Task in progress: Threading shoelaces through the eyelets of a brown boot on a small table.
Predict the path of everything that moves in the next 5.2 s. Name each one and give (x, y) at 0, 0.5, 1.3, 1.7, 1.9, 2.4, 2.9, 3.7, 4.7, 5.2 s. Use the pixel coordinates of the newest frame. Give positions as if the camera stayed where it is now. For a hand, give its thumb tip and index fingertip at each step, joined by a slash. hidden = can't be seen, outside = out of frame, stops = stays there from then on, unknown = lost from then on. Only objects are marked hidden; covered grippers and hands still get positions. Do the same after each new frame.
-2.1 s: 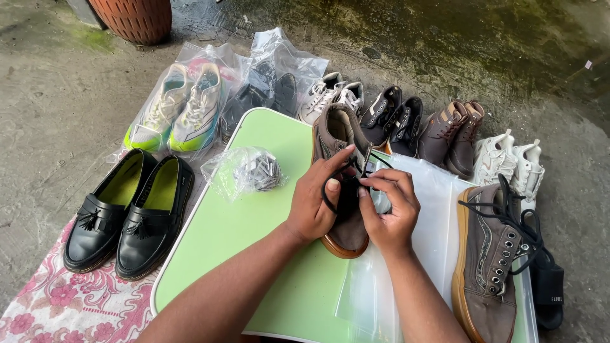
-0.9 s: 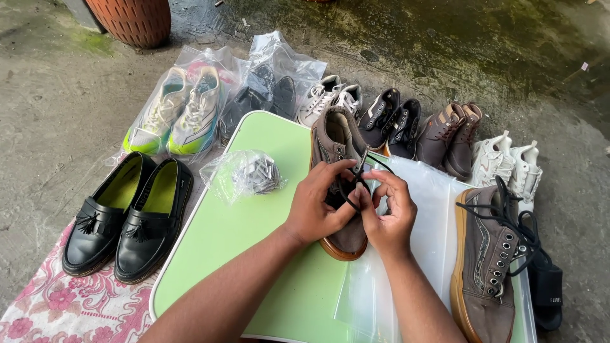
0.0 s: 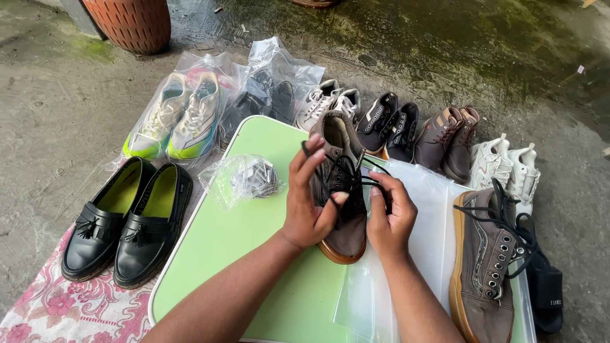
left hand: (343, 190)/(323, 151) (307, 174)/(326, 151) (333, 167)/(323, 140) (348, 196)/(339, 173) (365, 208)/(338, 196) (344, 188)/(351, 173) (335, 172)/(329, 149) (316, 171)/(319, 187) (319, 135)/(333, 164) (267, 117)/(281, 145)
right hand: (378, 187)/(373, 174) (352, 189)/(349, 181) (357, 190)/(358, 198) (359, 191)/(370, 189) (379, 183)/(376, 184) (372, 186)/(368, 177) (355, 187)/(358, 194) (385, 180)/(377, 197) (408, 179)/(393, 198) (401, 174)/(396, 194)

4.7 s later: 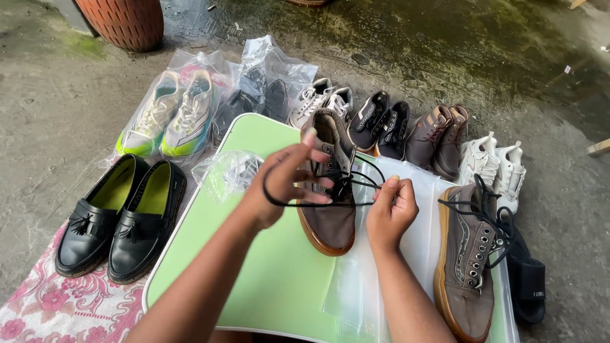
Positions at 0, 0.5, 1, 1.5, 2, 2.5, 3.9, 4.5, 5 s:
black shoelace: (339, 183) (332, 173) (376, 240) (362, 198) (364, 200) (363, 199) (355, 185) (353, 183) (358, 183)
left hand: (311, 134)/(325, 161) (260, 117)/(274, 144) (397, 231)/(426, 200) (345, 190)/(349, 174) (352, 189)/(349, 177) (350, 186)/(350, 178) (348, 186)/(349, 181) (345, 186)/(346, 177) (347, 189)/(351, 181)
right hand: (398, 177)/(383, 195) (391, 172)/(386, 191) (362, 190)/(368, 178) (396, 175)/(388, 167) (413, 173)/(406, 162) (429, 185)/(412, 166) (353, 182)/(353, 172) (345, 181)/(347, 173) (352, 185)/(353, 175)

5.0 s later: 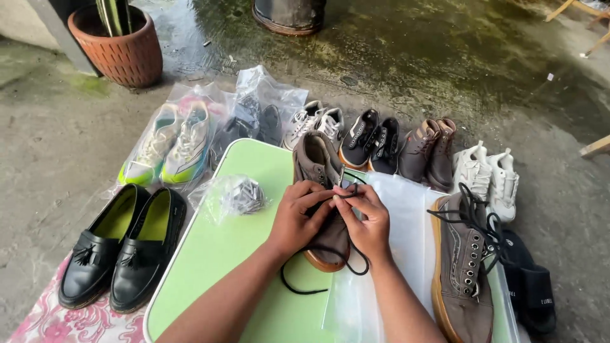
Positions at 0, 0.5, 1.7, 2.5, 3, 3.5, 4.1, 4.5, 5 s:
left hand: (333, 202)/(336, 194) (336, 202)/(337, 193) (339, 203)/(337, 193) (338, 202)/(334, 201) (336, 199)/(336, 188) (330, 191)/(326, 170) (330, 196)/(327, 181) (335, 198)/(330, 201) (342, 205)/(339, 201)
right hand: (337, 198)/(337, 188) (336, 199)/(336, 186) (337, 200)/(337, 190) (341, 197)/(339, 187) (342, 198)/(340, 186) (349, 194)/(346, 183) (353, 194)/(352, 182) (347, 196)/(347, 185) (347, 198)/(343, 187)

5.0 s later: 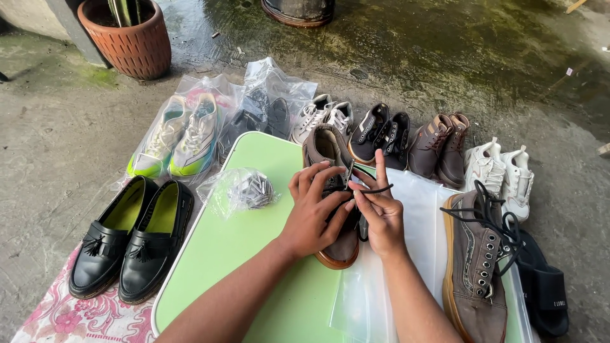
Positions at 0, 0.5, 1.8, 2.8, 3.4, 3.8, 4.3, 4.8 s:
black shoelace: (350, 193) (351, 193) (352, 192) (352, 197) (341, 195) (332, 195) stops
left hand: (353, 202)/(350, 198) (350, 199)/(345, 182) (346, 200)/(339, 202) (315, 176)/(322, 172) (348, 202)/(342, 195) (316, 174)/(318, 175) (322, 181)/(325, 171) (320, 180)/(325, 172)
right hand: (357, 195)/(354, 183) (358, 194)/(354, 181) (370, 189)/(365, 179) (396, 183)/(384, 184) (343, 209)/(346, 222) (341, 202)/(339, 177) (340, 200)/(340, 183) (339, 195)/(341, 196)

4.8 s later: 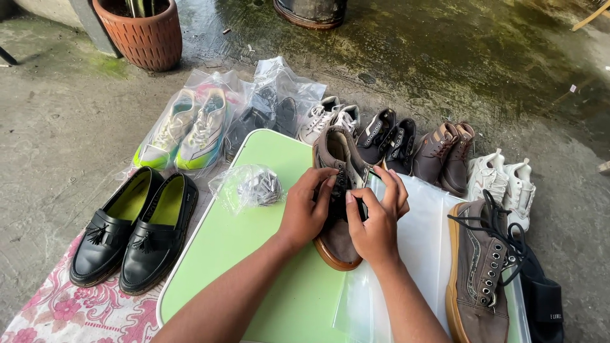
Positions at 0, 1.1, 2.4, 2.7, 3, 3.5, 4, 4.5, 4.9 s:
left hand: (332, 180)/(338, 173) (332, 195)/(336, 189) (340, 196)/(342, 187) (339, 194)/(344, 180) (340, 194)/(346, 178) (339, 194)/(344, 188) stops
right hand: (349, 196)/(351, 197) (352, 199)/(346, 183) (349, 199)/(345, 185) (348, 201)/(344, 184) (348, 202)/(343, 187) stops

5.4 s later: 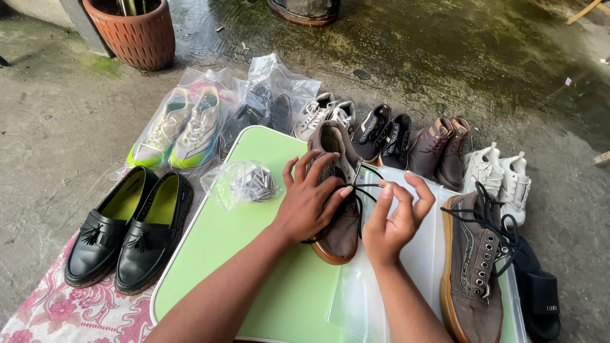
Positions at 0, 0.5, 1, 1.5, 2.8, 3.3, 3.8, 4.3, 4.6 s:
left hand: (347, 190)/(340, 186) (348, 195)/(353, 184) (352, 197)/(342, 201) (349, 194)/(340, 197) (346, 193)/(339, 196) (343, 191)/(340, 191) (339, 187)/(334, 191) (352, 197)/(346, 193) (348, 192)/(340, 192)
right hand: (388, 189)/(383, 186) (356, 195)/(353, 190) (369, 194)/(365, 198) (357, 191)/(353, 192) (355, 189)/(355, 176) (404, 192)/(397, 198) (369, 191)/(367, 204) (361, 191)/(359, 200) (375, 185)/(375, 181)

